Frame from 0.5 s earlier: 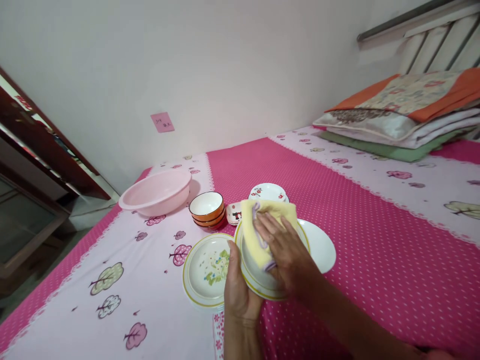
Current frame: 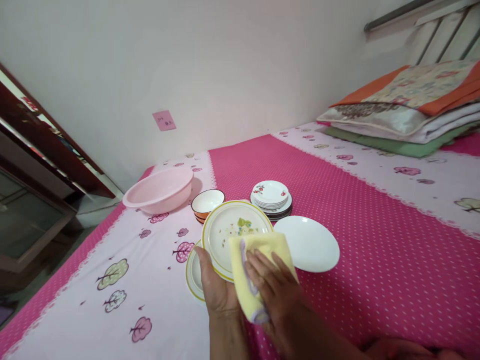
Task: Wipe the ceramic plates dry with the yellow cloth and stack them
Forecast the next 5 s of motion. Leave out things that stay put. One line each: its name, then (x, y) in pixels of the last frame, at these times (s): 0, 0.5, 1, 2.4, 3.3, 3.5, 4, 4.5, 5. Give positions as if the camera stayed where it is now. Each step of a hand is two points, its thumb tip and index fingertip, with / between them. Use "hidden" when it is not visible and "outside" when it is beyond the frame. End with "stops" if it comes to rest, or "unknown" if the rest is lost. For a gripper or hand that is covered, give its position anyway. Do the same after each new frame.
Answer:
yellow-rimmed floral plate: (238, 240) (239, 240) (240, 241) (262, 259) (261, 258) (251, 245) (261, 246) (251, 247) (260, 251)
yellow cloth: (260, 270) (256, 231) (269, 237) (298, 222) (310, 237) (300, 240) (314, 243) (302, 244) (312, 247)
right hand: (257, 299)/(243, 262) (259, 257)/(241, 227) (267, 260)/(258, 231) (287, 221)/(277, 215) (291, 234)/(280, 223) (286, 231)/(278, 217) (294, 233)/(284, 224) (288, 231)/(278, 223) (293, 235)/(283, 229)

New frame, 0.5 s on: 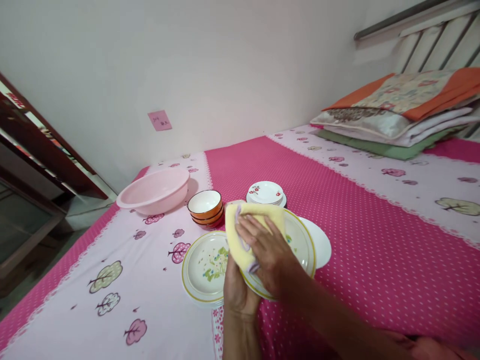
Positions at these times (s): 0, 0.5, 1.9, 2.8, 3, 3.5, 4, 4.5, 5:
yellow-rimmed floral plate: (235, 240) (236, 241) (257, 257) (256, 257) (246, 245) (256, 246) (245, 246) (254, 251) (242, 240)
yellow cloth: (251, 230) (265, 236) (292, 221) (304, 235) (294, 238) (307, 241) (295, 242) (305, 245) (289, 256)
right hand: (255, 256)/(237, 227) (262, 259)/(253, 231) (281, 221)/(272, 215) (286, 233)/(275, 223) (280, 230)/(273, 217) (288, 232)/(278, 224) (282, 230)/(273, 223) (287, 233)/(277, 228) (280, 239)/(272, 231)

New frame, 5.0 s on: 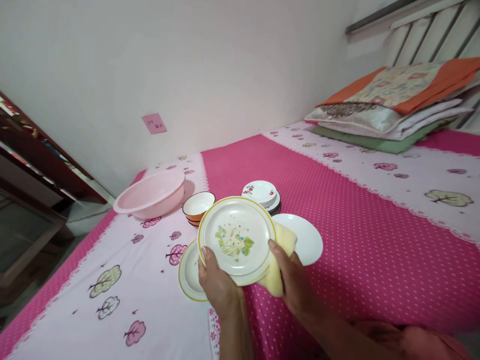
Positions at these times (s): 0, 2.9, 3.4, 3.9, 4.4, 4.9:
yellow-rimmed floral plate: (236, 240) (306, 241) (303, 243) stops
yellow-rimmed floral plate: (191, 271) (191, 271) (191, 271) (191, 271) (208, 274) (185, 281)
yellow cloth: (279, 255) hidden hidden hidden outside outside
left hand: (207, 245)/(209, 239) (280, 247)/(274, 260) (274, 243)/(275, 259) (181, 262)/(170, 266) (184, 268)/(186, 276) (166, 271)/(166, 272)

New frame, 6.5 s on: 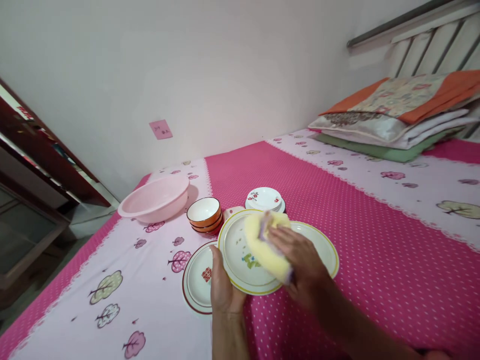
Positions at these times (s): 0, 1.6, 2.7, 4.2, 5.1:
yellow-rimmed floral plate: (253, 252) (268, 249) (238, 242) (249, 289) (259, 282)
yellow cloth: (269, 243) (244, 251) (280, 255) (295, 263) (299, 257)
left hand: (216, 242)/(235, 228) (228, 248)/(236, 230) (210, 248)/(219, 231) (222, 253)/(224, 249) (227, 249)/(230, 246)
right hand: (283, 267)/(271, 242) (249, 278)/(231, 248) (269, 241)/(267, 234) (276, 260)/(268, 247) (283, 254)/(279, 244)

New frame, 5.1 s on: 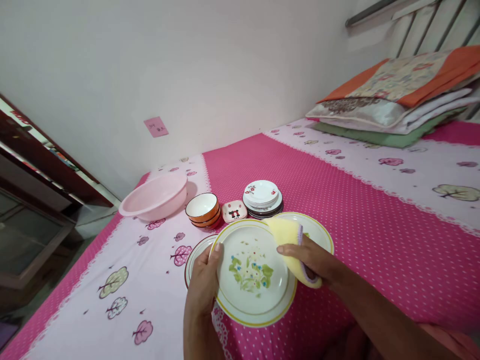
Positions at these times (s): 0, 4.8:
yellow cloth: (293, 247) (338, 213)
right hand: (277, 245)/(274, 235) (348, 209)/(334, 207)

